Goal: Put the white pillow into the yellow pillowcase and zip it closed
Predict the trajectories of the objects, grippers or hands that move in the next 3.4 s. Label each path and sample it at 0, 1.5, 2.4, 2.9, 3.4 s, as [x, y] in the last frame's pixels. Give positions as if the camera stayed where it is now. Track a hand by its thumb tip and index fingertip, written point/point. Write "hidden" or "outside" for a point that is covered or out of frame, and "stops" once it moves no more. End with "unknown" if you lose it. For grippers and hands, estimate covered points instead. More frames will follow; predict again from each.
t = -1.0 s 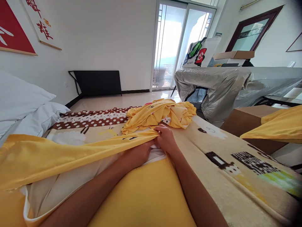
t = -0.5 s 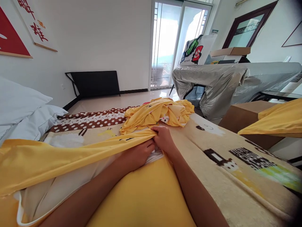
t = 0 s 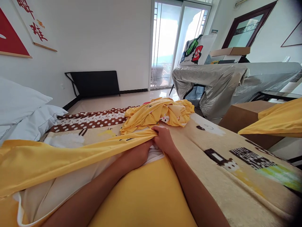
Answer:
left hand: [152, 145]/[160, 138] [152, 148]/[163, 141] [149, 148]/[150, 141] [150, 143]/[150, 138] [150, 141]/[149, 133]
right hand: [155, 138]/[150, 136] [154, 139]/[151, 140] [152, 137]/[151, 139] [152, 137]/[150, 139] [149, 137]/[149, 139]

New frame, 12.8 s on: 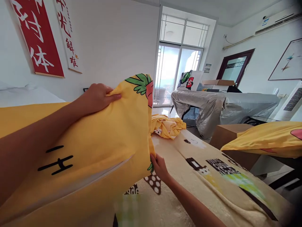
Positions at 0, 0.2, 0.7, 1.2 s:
yellow pillowcase: [83, 151] [71, 139] [68, 137] [74, 141]
white pillow: [78, 185] [67, 180] [67, 172] [75, 172]
left hand: [122, 97]/[116, 102] [104, 81]/[91, 89] [93, 79]/[81, 88] [115, 92]/[108, 97]
right hand: [150, 155]/[150, 162] [149, 153]/[149, 158] [148, 149]/[148, 155] [114, 178]/[105, 172]

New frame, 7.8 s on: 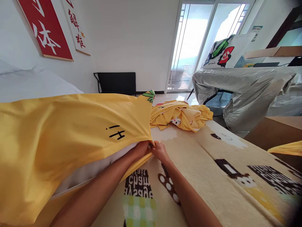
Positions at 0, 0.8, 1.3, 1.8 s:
white pillow: [85, 173] [84, 167] [78, 162] hidden
left hand: [151, 148]/[154, 147] [149, 146]/[150, 148] [146, 148]/[149, 150] unknown

